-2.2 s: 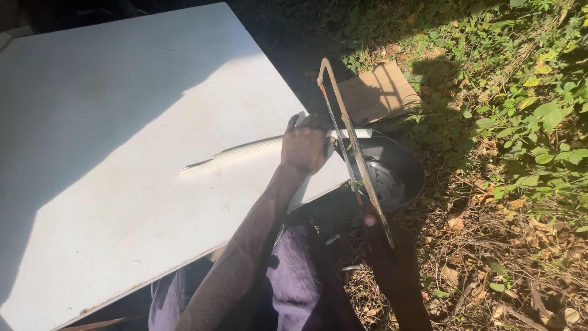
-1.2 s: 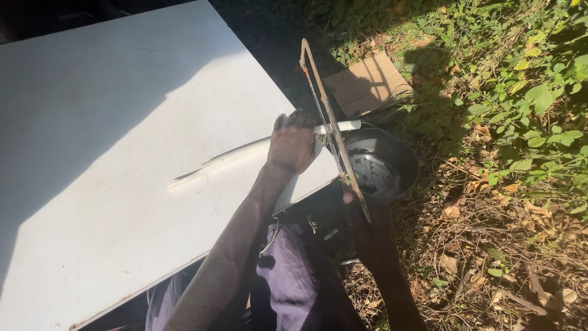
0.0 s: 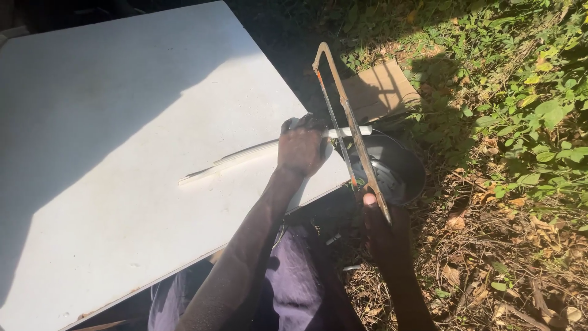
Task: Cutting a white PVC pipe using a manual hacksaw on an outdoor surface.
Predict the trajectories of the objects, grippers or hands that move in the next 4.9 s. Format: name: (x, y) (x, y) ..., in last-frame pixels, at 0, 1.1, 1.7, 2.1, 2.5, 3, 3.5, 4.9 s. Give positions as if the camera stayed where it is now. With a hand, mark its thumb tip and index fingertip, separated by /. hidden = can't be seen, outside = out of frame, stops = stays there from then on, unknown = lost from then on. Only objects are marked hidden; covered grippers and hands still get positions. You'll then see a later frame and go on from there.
metal hacksaw: (355, 133) (350, 134) (350, 121) (366, 163) (358, 140) (363, 143) (366, 136) (352, 129)
white PVC pipe: (274, 149) (274, 152) (275, 148) (279, 152) (282, 149) (287, 154) (287, 151) (281, 150)
left hand: (327, 139)/(323, 137) (330, 139)/(325, 137) (332, 138)/(328, 133) (333, 139)/(329, 136) (335, 142)/(330, 142) (340, 149)/(335, 151) (340, 148)/(338, 145) (337, 145)/(333, 143)
right hand: (368, 199)/(367, 217) (367, 208)/(373, 237) (367, 187)/(376, 203) (383, 223)/(382, 263) (372, 201)/(378, 236) (373, 203)/(376, 239) (380, 201)/(382, 231) (369, 205)/(372, 243)

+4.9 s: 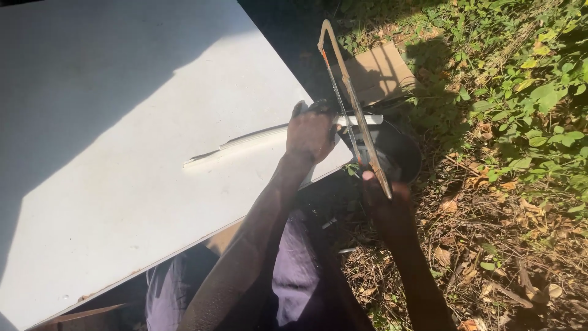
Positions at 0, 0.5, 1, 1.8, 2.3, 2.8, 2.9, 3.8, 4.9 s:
metal hacksaw: (356, 112) (359, 111) (363, 125) (368, 140) (370, 133) (360, 126) (363, 144) (359, 136) (355, 116)
right hand: (372, 189)/(373, 227) (385, 203)/(381, 237) (375, 190)/(374, 222) (378, 207)/(370, 218) (372, 202)/(367, 224) (365, 202)/(365, 208) (365, 226)/(368, 256) (368, 205)/(359, 196) (361, 192)/(354, 208)

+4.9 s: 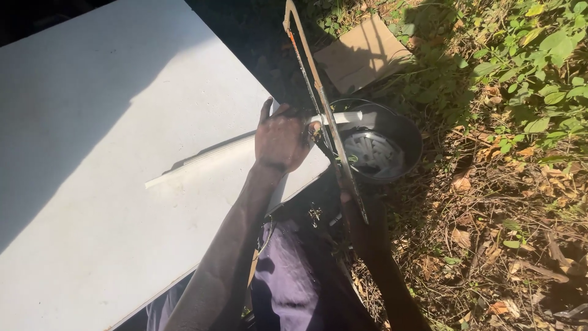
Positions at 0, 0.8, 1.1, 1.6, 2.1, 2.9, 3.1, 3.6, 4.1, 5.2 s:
metal hacksaw: (326, 112) (346, 157) (334, 114) (334, 113) (331, 123) (316, 122) (272, 139) (245, 139) (265, 132) (265, 132)
white PVC pipe: (253, 144) (252, 146) (251, 147) (253, 144) (250, 143) (188, 141) (167, 150) (172, 151) (216, 141) (181, 165)
left hand: (316, 123)/(310, 120) (318, 121)/(310, 128) (317, 124)/(309, 125) (317, 132)/(309, 127) (313, 131)/(305, 127) (244, 121)/(238, 115) (218, 121)/(215, 113) (232, 133)/(228, 127) (300, 157)/(301, 151) (260, 148)/(256, 136)
right hand: (345, 195)/(342, 212) (361, 242)/(365, 263) (353, 196)/(352, 211) (346, 190)/(347, 210) (345, 195)/(352, 212) (335, 170)/(347, 204) (291, 182)/(315, 198) (271, 175)/(282, 157) (305, 162)/(312, 142) (401, 157)/(398, 158)

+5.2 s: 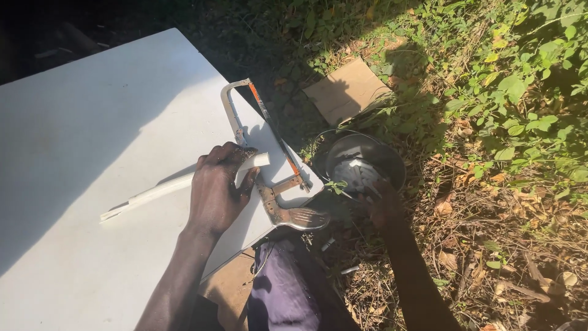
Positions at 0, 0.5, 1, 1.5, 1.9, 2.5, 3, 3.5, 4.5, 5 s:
metal hacksaw: (268, 156) (268, 156) (262, 156) (348, 137) (337, 146) (316, 157) (310, 154) (310, 152) (325, 172) (327, 165)
white PVC pipe: (186, 183) (182, 186) (183, 184) (252, 175) (263, 177) (271, 170) (270, 168) (271, 165) stops
left hand: (257, 169)/(252, 158) (251, 170)/(258, 163) (209, 183)/(208, 168) (274, 176)/(275, 167) (297, 170)/(294, 165) (307, 163)/(302, 156) (305, 160)/(301, 156) (303, 159)/(301, 150) (301, 157)/(295, 159) (303, 157)/(295, 160)
right hand: (382, 180)/(380, 181) (330, 214)/(335, 190) (291, 219)/(293, 195) (376, 196)/(373, 215) (359, 219)/(354, 240) (342, 221)/(331, 224) (341, 217)/(345, 244) (338, 214)/(338, 230) (348, 220)/(351, 257) (343, 208)/(344, 229)

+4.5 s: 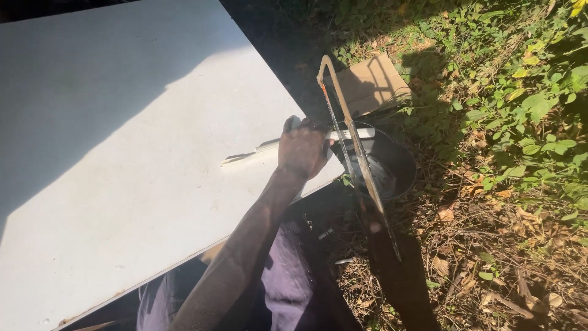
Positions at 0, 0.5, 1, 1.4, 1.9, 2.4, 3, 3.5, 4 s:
metal hacksaw: (359, 154) (360, 150) (353, 133) (346, 112) (357, 138) (347, 129) (356, 131) (353, 128) (350, 127)
right hand: (369, 207)/(366, 242) (363, 194)/(360, 215) (372, 219)/(372, 207) (352, 162)/(351, 187) (372, 206)/(371, 240) (360, 199)/(367, 204) (364, 214)/(372, 216) (372, 210)/(379, 205) (365, 204)/(369, 210)

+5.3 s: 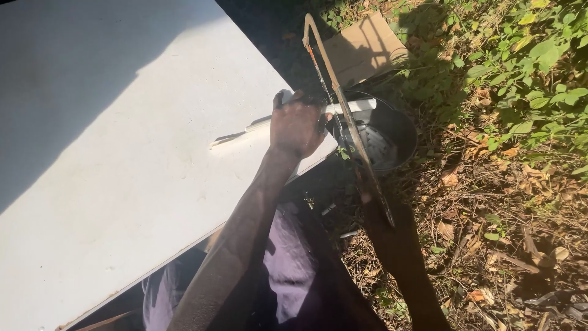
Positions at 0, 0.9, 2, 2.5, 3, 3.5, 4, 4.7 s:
metal hacksaw: (348, 122) (336, 99) (341, 115) (343, 134) (346, 140) (350, 102) (352, 93) (340, 90)
left hand: (321, 121)/(320, 114) (327, 117)/(319, 113) (328, 117)/(317, 123) (332, 114)/(318, 120) (334, 111)/(315, 127) (330, 116)/(323, 117) (327, 121)/(316, 122) (326, 123)/(314, 123)
right hand: (371, 209)/(373, 214) (361, 179)/(361, 183) (355, 202)/(361, 206) (357, 221)/(367, 251) (357, 225)/(362, 251) (368, 189)/(355, 202) (365, 190)/(362, 208) (354, 171)/(351, 203)

